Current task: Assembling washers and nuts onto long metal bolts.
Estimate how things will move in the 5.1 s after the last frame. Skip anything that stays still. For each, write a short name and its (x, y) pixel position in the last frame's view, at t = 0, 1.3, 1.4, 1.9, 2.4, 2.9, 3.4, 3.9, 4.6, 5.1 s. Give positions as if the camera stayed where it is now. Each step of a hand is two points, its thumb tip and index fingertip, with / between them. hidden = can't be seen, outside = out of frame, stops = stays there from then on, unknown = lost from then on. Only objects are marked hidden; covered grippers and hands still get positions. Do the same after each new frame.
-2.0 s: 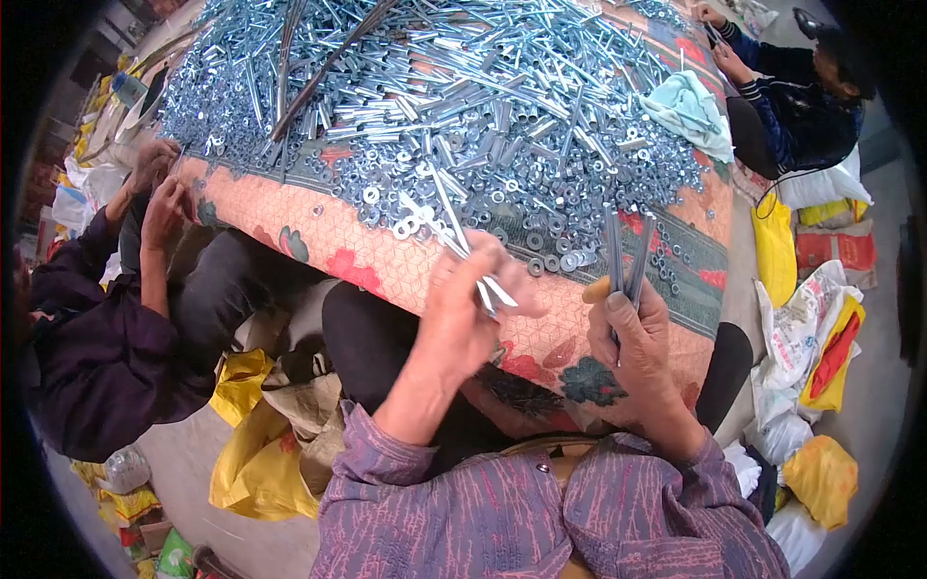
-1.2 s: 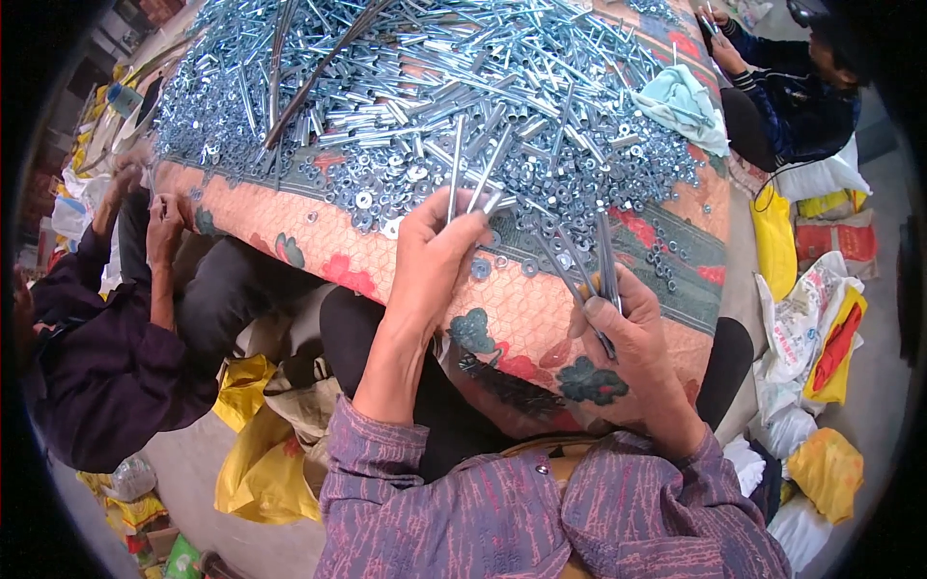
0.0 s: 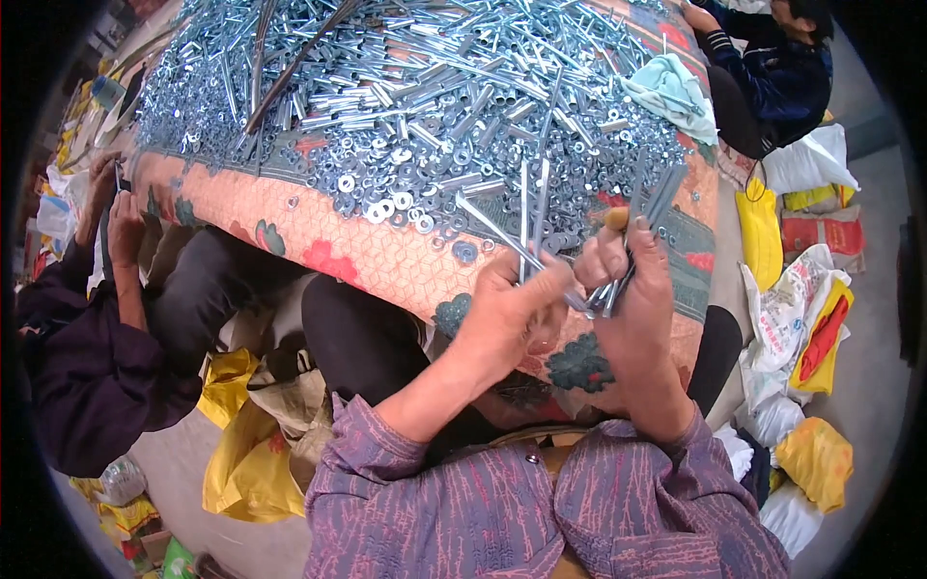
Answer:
bunch of long bolts with sleeves: (527, 239) (503, 201) (516, 208) (485, 166) (442, 173) (457, 180) (552, 244) (541, 88) (593, 115) (497, 142)
bunch of bare long bolts: (637, 239) (592, 255) (613, 248) (611, 242) (566, 265) (554, 253) (625, 225) (629, 228) (627, 237) (597, 248)
short metal sleeve: hidden hidden hidden hidden (487, 204) (508, 231) hidden hidden hidden hidden
left hand: (567, 264)/(562, 270) (538, 226)/(530, 232) (557, 240)/(550, 248) (484, 204)/(470, 197) (468, 185)/(471, 199) (493, 205)/(498, 216) (586, 271)/(585, 276) (563, 130)/(551, 129) (567, 127)/(561, 119) (531, 163)/(536, 183)
right hand: (640, 219)/(612, 218) (582, 271)/(565, 256) (599, 246)/(581, 243) (608, 239)/(584, 224) (565, 285)/(550, 234) (554, 284)/(534, 256) (615, 230)/(593, 229) (622, 234)/(602, 221) (624, 243)/(602, 225) (596, 272)/(586, 231)

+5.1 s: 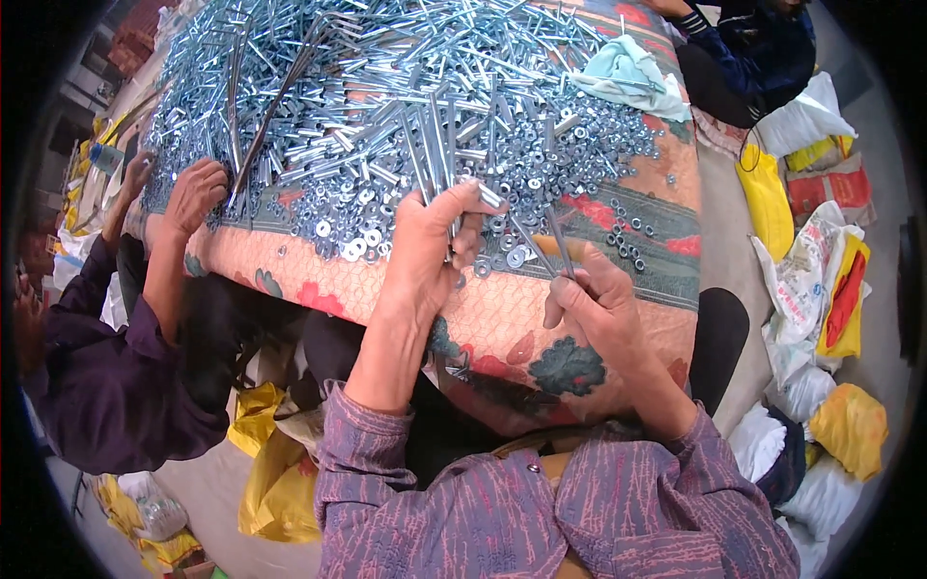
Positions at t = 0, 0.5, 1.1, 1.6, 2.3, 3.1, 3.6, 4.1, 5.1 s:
bunch of long bolts with sleeves: (439, 171) (457, 200) (486, 255) (466, 248) (424, 251) (432, 261) (447, 264) (449, 269) (462, 271)
bunch of bare long bolts: (556, 253) (555, 270) (599, 171) hidden hidden hidden hidden hidden hidden
short metal sleeve: (485, 194) (500, 250) (534, 289) hidden hidden hidden hidden hidden hidden
short metal sleeve: hidden hidden hidden (517, 258) (477, 264) (477, 275) hidden hidden hidden
left hand: (474, 183)/(484, 201) (495, 235)/(492, 237) (517, 259)/(527, 261) (493, 266)/(505, 247) (457, 256)/(462, 245) (459, 265)/(460, 249) (464, 263)/(476, 253) (476, 280)/(481, 248) (478, 287)/(489, 285)
right hand: (558, 278)/(544, 238) (554, 299)/(532, 273) (580, 193)/(575, 191) (550, 133)/(557, 116) (549, 301)/(523, 275) (541, 307)/(525, 266) (474, 309)/(461, 283) (592, 261)/(594, 246) (585, 254)/(583, 242)

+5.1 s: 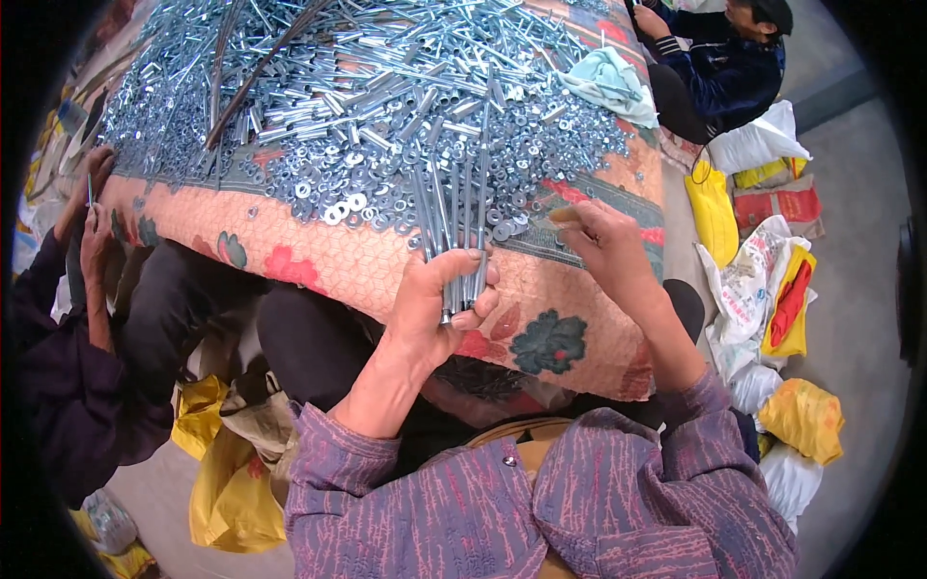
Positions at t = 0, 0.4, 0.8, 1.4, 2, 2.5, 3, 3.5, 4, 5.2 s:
bunch of long bolts with sleeves: (453, 239) (463, 243) (477, 247) (518, 267) (518, 273) (486, 254) (497, 257) (506, 261) (509, 264) (497, 250)
long bolt with sleeve: (482, 224) (493, 233) (509, 240) (555, 276) (550, 282) (522, 249) (529, 253) (543, 265) (544, 279) (568, 253)
left hand: (470, 255)/(479, 255) (481, 261)/(492, 257) (498, 274)/(503, 268) (532, 309)/(534, 298) (529, 319)/(529, 310) (506, 288)/(509, 276) (514, 291)/(517, 284) (520, 306)/(522, 279) (521, 309)/(523, 291) (524, 295)/(517, 290)
right hand: (566, 234)/(564, 223) (576, 243)/(578, 232) (564, 235)/(567, 224) (599, 213)/(596, 222) (595, 234)/(589, 229) (576, 213)/(574, 196) (574, 181)/(581, 174) (588, 214)/(580, 208) (582, 228)/(574, 220) (599, 228)/(566, 220)

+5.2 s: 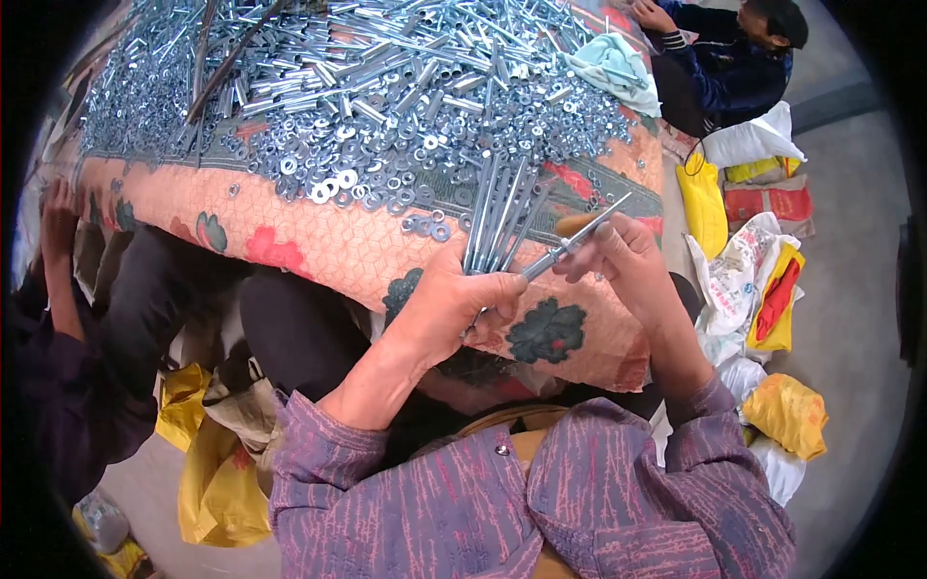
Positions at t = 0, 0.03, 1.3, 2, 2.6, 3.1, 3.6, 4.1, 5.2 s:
bunch of long bolts with sleeves: (495, 236) (496, 233) (488, 223) (438, 227) (458, 220) (449, 208) (499, 235) (497, 236) (488, 229)
long bolt with sleeve: hidden hidden hidden hidden (500, 220) (507, 215) (541, 259) (550, 263) (542, 248)
flat metal washer: hidden hidden hidden hidden hidden hidden hidden (587, 227) (522, 271)
left hand: (525, 285)/(515, 279) (524, 284)/(515, 278) (517, 262)/(512, 268) (479, 233)/(484, 226) (497, 255)/(498, 246) (492, 249)/(487, 244) (523, 282)/(515, 282) (524, 290)/(512, 292) (520, 279)/(511, 276)
right hand: (605, 217)/(567, 207) (608, 213)/(570, 202) (569, 250)/(552, 256) (485, 315)/(494, 289) (536, 197)/(548, 189) (552, 195)/(559, 190) (572, 192)/(569, 186) (599, 220)/(586, 210) (578, 157)/(584, 145)

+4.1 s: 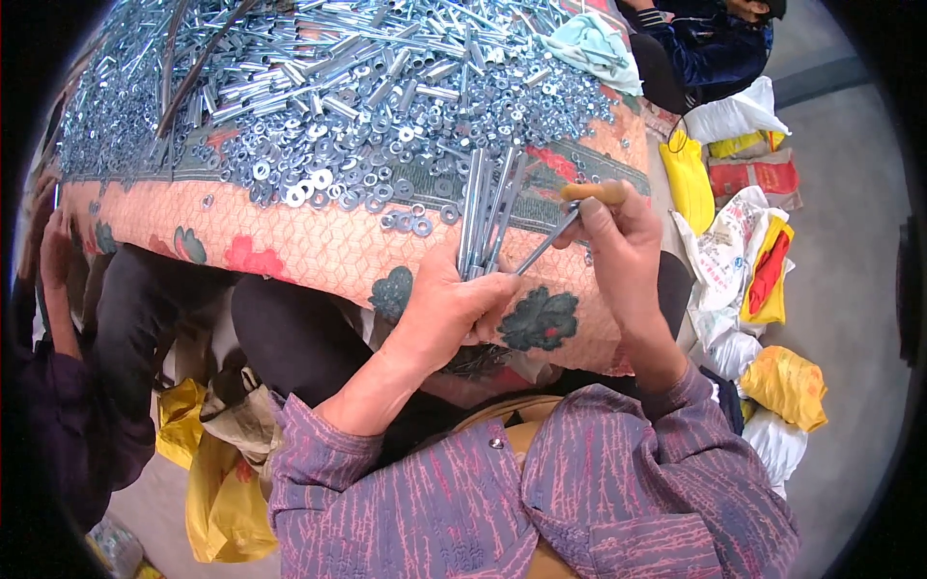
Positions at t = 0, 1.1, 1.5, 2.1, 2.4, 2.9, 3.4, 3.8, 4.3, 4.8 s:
bunch of long bolts with sleeves: (482, 224) (472, 218) (478, 218) (479, 220) (474, 222) (464, 220) (459, 215) (468, 221) (481, 215) (451, 211)
long bolt with sleeve: (539, 249) (530, 234) (535, 241) (562, 246) (584, 230) (569, 235) (563, 233) (569, 241) (574, 249) hidden
flat metal washer: (575, 210) (511, 260) (513, 265) (532, 268) (554, 246) (545, 246) (540, 243) (545, 252) (557, 255) hidden
small hex nut: hidden hidden (572, 194) (568, 224) (565, 241) (558, 239) (549, 240) (554, 249) (564, 252) hidden
left hand: (514, 279)/(501, 282) (509, 268)/(500, 265) (512, 269)/(501, 274) (518, 270)/(510, 266) (513, 260)/(509, 257) (509, 267)/(498, 269) (508, 268)/(497, 265) (505, 268)/(497, 273) (510, 269)/(500, 259) (491, 250)/(492, 221)
right hand: (587, 202)/(573, 192) (561, 139)/(567, 127) (582, 192)/(578, 185) (575, 236)/(561, 223) (589, 228)/(575, 213) (591, 220)/(567, 201) (603, 220)/(553, 213) (576, 232)/(547, 213) (567, 247)/(544, 252) (518, 196)/(521, 175)

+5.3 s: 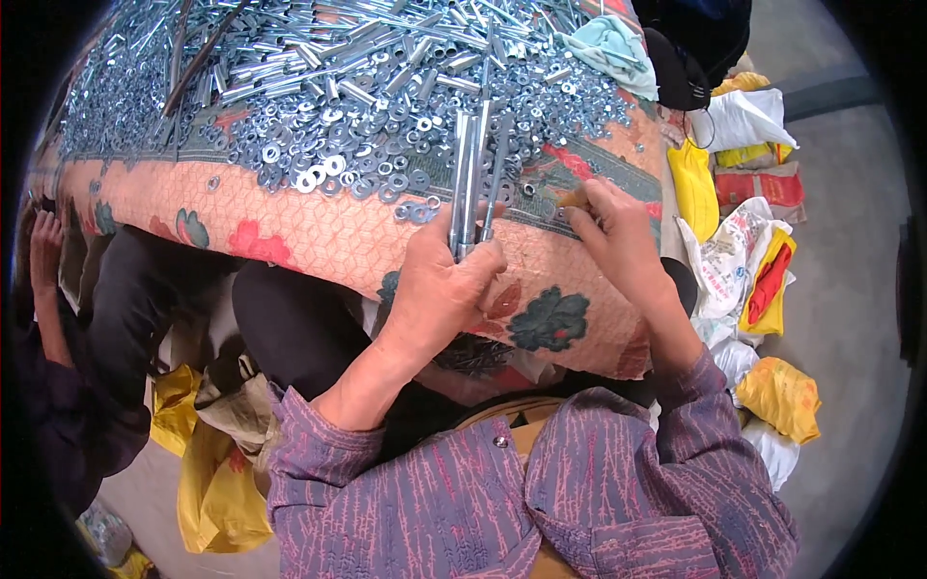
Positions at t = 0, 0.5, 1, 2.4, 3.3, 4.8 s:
bunch of long bolts with sleeves: (468, 195) (458, 191) (456, 190) (471, 193) (512, 219) (507, 218)
long bolt with sleeve: (495, 188) (505, 190) (506, 189) (521, 200) (562, 247) (557, 247)
flat metal washer: hidden hidden hidden hidden (612, 207) (530, 269)
left hand: (501, 248)/(500, 221) (500, 237)/(498, 227) (496, 234)/(498, 227) (503, 240)/(504, 238) (529, 282)/(525, 283) (524, 279)/(518, 274)
right hand: (575, 211)/(579, 200) (575, 210)/(589, 203) (573, 203)/(577, 192) (563, 199)/(573, 184) (624, 185)/(603, 188) (602, 212)/(595, 188)

